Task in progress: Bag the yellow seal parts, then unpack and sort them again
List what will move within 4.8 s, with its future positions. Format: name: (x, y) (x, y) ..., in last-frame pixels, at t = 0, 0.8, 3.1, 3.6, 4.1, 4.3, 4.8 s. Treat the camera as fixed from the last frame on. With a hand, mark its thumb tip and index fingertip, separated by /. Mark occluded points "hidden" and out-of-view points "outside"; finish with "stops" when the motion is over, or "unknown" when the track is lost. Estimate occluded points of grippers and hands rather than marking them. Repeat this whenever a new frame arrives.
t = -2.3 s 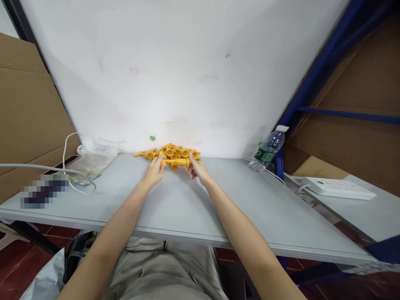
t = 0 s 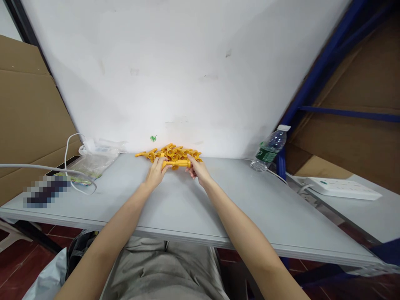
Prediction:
pile of yellow seal parts: (172, 154) (172, 154) (182, 156) (196, 158) stops
right hand: (186, 154)/(188, 166) (183, 159)/(180, 165) (203, 160)/(202, 159) (221, 160)/(220, 161) (222, 160)/(221, 161) stops

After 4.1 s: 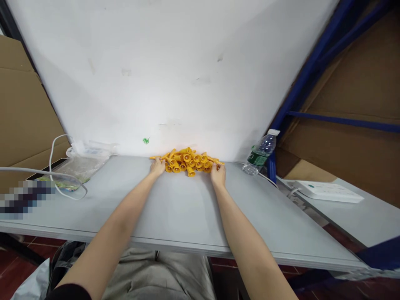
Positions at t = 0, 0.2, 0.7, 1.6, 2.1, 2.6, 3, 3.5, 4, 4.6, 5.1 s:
clear plastic bag with colorful header: (76, 170) (76, 170) (79, 169) (103, 163) (117, 170) (118, 171) (119, 169) (125, 168) (135, 170) (144, 171) (146, 174)
yellow seal part: hidden hidden hidden hidden hidden (163, 158) (160, 154) (155, 170) (151, 172) (151, 174) (148, 175)
left hand: (163, 160)/(162, 159) (158, 159)/(158, 161) (100, 170)/(97, 166) (125, 163)/(136, 159) (122, 177)/(132, 177) (131, 176)/(131, 181) (145, 171)/(137, 173) (143, 171)/(141, 174) (146, 169)/(148, 172) (122, 168)/(125, 168) (127, 173)/(132, 173)
right hand: (214, 164)/(214, 164) (215, 164)/(216, 163) (213, 166)/(216, 163) (214, 165)/(219, 160) (163, 166)/(162, 164) (162, 166)/(160, 160) (165, 162)/(164, 157) (163, 174)/(160, 168) (153, 177)/(152, 169) (154, 179)/(156, 174) (150, 182)/(154, 175)

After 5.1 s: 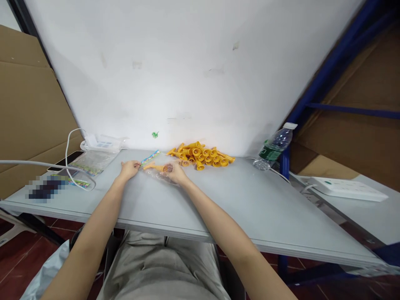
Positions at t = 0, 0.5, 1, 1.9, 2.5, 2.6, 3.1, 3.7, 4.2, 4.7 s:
yellow seal part: (158, 167) (155, 169) (153, 171) (147, 171) stops
yellow seal part: hidden hidden hidden (177, 152) (177, 154) (177, 153) (179, 142) (181, 167) (170, 166) (164, 170)
left hand: (138, 166)/(142, 166) (139, 167)/(141, 164) (141, 163)/(145, 160) (139, 161)/(139, 158) (134, 162)/(135, 158) (135, 162)/(136, 159) (135, 163)/(136, 159) (132, 163)/(132, 158) (133, 162)/(133, 157) (135, 161)/(136, 157)
right hand: (160, 174)/(164, 168) (159, 177)/(162, 170) (159, 179)/(154, 170) (179, 157)/(180, 156) (178, 154)/(179, 154) (179, 153)/(179, 153) (187, 143)/(188, 144) (190, 165)/(193, 165) (177, 168)/(181, 167) (171, 172)/(171, 168)

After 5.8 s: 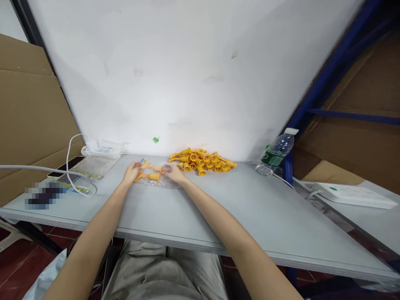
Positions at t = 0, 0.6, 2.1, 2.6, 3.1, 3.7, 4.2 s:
clear plastic bag with colorful header: (157, 174) (157, 175) (147, 172) (147, 172) (147, 173) (148, 175) (150, 176)
yellow seal part: hidden hidden (182, 154) (186, 147) (172, 172) (170, 173) (163, 171)
left hand: (139, 167)/(141, 164) (144, 167)/(144, 165) (143, 169)/(144, 167) (141, 170)/(144, 169) (140, 169)/(144, 167) (145, 170)/(148, 166) (148, 171)/(152, 169)
right hand: (162, 174)/(162, 166) (157, 181)/(156, 180) (185, 162)/(184, 160) (187, 144)/(191, 139) (171, 175)/(168, 170) (179, 179)/(179, 180) (175, 177)/(174, 178)

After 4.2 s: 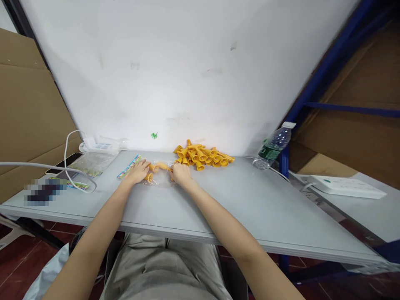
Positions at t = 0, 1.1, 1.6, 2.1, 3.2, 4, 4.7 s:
yellow seal part: (149, 166) (147, 161) (147, 161) (146, 162) (147, 162) (146, 161) (143, 160)
yellow seal part: (162, 166) (155, 164) (155, 164) (155, 165) (151, 165) hidden hidden
yellow seal part: hidden hidden (186, 148) (183, 137) (162, 167) (159, 169) (156, 166)
left hand: (147, 166)/(151, 164) (144, 164)/(145, 160) (145, 164)/(145, 160) (145, 164)/(145, 160) (144, 163)/(145, 159) (146, 162)/(144, 157) (133, 156)/(137, 155)
right hand: (174, 172)/(173, 173) (183, 154)/(177, 152) (186, 153)/(181, 150) (179, 140)/(178, 135) (168, 170)/(167, 171) (168, 164)/(166, 165) (164, 168)/(165, 167)

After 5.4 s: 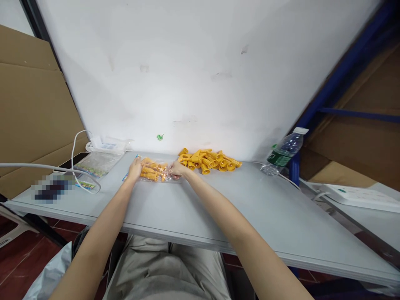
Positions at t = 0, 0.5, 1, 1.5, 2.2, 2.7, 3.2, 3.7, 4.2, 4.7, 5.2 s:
yellow seal part: hidden hidden (187, 153) (172, 164) (167, 166) (165, 169) (158, 168) (156, 169) (155, 169) stops
left hand: (138, 158)/(142, 157) (141, 165)/(144, 159) (142, 163)/(144, 159) (141, 162)/(145, 158) (147, 159)/(149, 158) (152, 163)/(148, 157) (145, 157)/(146, 156) (145, 166)/(147, 158) stops
right hand: (165, 174)/(167, 173) (177, 163)/(174, 161) (188, 155)/(184, 154) (180, 157)/(180, 159) (175, 164)/(172, 164) (172, 167)/(177, 170) (165, 166)/(170, 166) (162, 172)/(170, 175) (163, 178)/(168, 179) (161, 174)/(168, 173) (164, 176)/(166, 173)

